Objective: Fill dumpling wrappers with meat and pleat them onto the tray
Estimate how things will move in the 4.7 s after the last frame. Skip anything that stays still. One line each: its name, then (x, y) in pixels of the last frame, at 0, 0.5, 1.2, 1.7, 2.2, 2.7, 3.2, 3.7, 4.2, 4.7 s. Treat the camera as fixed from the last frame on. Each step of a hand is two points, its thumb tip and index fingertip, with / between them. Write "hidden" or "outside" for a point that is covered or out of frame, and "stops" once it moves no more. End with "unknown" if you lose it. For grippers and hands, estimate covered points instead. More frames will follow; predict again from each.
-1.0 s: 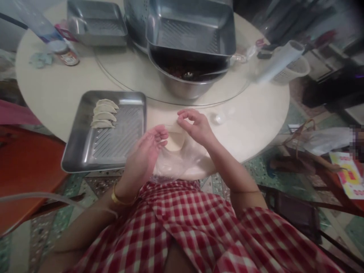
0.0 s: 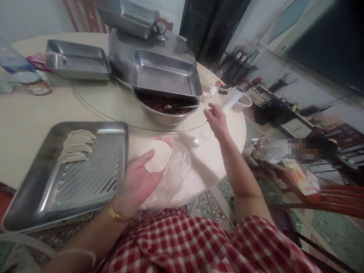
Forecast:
round dumpling wrapper: (158, 156) (156, 156) (153, 158) (152, 160) (151, 161) (151, 160) (151, 160) (152, 161) (151, 160) (149, 158)
metal spoon: (182, 107) (178, 104) (168, 106) (173, 106) (171, 108) (169, 110) (167, 113) (169, 110) (171, 108) (173, 101)
left hand: (154, 151)/(159, 139) (160, 151)/(160, 141) (154, 151)/(156, 143) (153, 153)/(157, 145) (151, 152)/(154, 143) (152, 153)/(155, 143) (153, 152)/(155, 143) (153, 153)/(154, 144) (150, 153)/(152, 144) (144, 149)/(151, 139)
right hand: (203, 109)/(204, 104) (181, 102)/(180, 101) (171, 102)/(168, 108) (174, 101)/(174, 110) (174, 116)/(169, 110) (170, 101)/(175, 112) (171, 112)/(167, 114) (173, 104)/(169, 108) (175, 101)/(171, 105) (191, 95)/(187, 97)

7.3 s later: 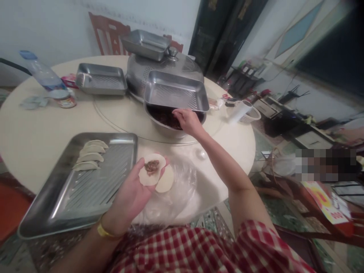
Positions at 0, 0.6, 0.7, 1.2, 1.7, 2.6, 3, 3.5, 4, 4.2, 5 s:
metal spoon: (178, 137) (182, 127) (182, 126) (180, 118) (187, 123) hidden hidden (193, 119) (186, 131) (175, 155) (170, 166)
left hand: (147, 160)/(156, 155) (147, 161)/(158, 155) (148, 160)/(158, 155) (147, 160)/(158, 154) (150, 159)/(162, 154) (148, 162)/(159, 155) (150, 162)/(159, 155) (148, 163)/(158, 155) (147, 160)/(161, 154) (141, 157)/(163, 155) (157, 163)/(160, 159)
right hand: (174, 113)/(171, 116) (185, 114)/(182, 119) (183, 117)/(180, 122) (195, 109)/(191, 113) (206, 116)/(203, 119) (193, 115)/(188, 119) (194, 119)/(190, 124) (201, 109)/(201, 114) (208, 117)/(205, 124) (208, 145)/(197, 149) (202, 173)/(189, 170)

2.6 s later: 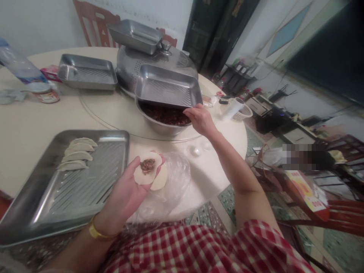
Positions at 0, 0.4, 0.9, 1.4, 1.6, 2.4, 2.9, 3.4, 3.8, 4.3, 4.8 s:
round dumpling wrapper: (147, 168) (147, 168) (147, 168) (149, 168) (148, 168) (146, 172) (146, 171) (146, 170) (147, 171) (148, 176) (146, 178)
metal spoon: hidden hidden (187, 116) (179, 128) (168, 152) (162, 163) (184, 117) (186, 123) hidden hidden hidden
left hand: (141, 160)/(152, 152) (142, 160)/(151, 153) (140, 161)/(151, 153) (139, 158)/(154, 152) (132, 155)/(156, 152) (149, 161)/(152, 156) (151, 166)/(152, 157) (151, 163)/(152, 157) (146, 163)/(153, 155) (149, 171)/(151, 162) (151, 166)/(153, 161)
right hand: (186, 112)/(182, 116) (188, 116)/(184, 121) (195, 106)/(194, 111) (201, 113)/(199, 121) (201, 141)/(190, 146) (194, 170)/(182, 167) (198, 116)/(193, 114) (193, 123)/(191, 122) (186, 152)/(181, 150) (160, 178)/(153, 166) (152, 182)/(146, 168)

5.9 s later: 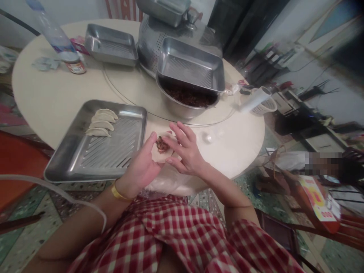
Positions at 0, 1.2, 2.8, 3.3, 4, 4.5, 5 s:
round dumpling wrapper: (162, 149) (169, 151) (175, 158) (170, 152) (168, 145) (173, 147) (168, 152)
left hand: (158, 131)/(167, 133) (162, 139)/(176, 137) (168, 142)/(182, 140) (162, 136)/(177, 133) (154, 131)/(174, 127) (156, 130)/(177, 129) (158, 135)/(181, 133)
right hand: (166, 163)/(162, 139) (223, 125)/(216, 130) (202, 160)/(192, 133) (200, 169)/(187, 145) (226, 131)/(229, 120) (236, 139)/(230, 121) (168, 165)/(164, 135)

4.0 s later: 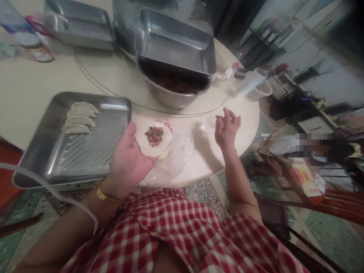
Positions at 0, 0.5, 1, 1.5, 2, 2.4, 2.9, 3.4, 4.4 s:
round dumpling wrapper: (154, 139) (160, 140) (155, 146) (155, 139) (157, 140) stops
left hand: (135, 124)/(159, 118) (138, 122)/(163, 120) (142, 128)/(168, 124) (128, 122)/(159, 118) (130, 121)/(162, 119) (134, 122)/(165, 121) (134, 122)/(165, 122) (137, 122)/(168, 123) (141, 124)/(166, 124)
right hand: (218, 119)/(221, 107) (227, 126)/(221, 107) (154, 160)/(146, 128) (172, 181)/(156, 164) (178, 173)/(165, 159) (173, 161)/(164, 155) (169, 162)/(164, 158) (169, 163)/(162, 163) (174, 159)/(167, 156)

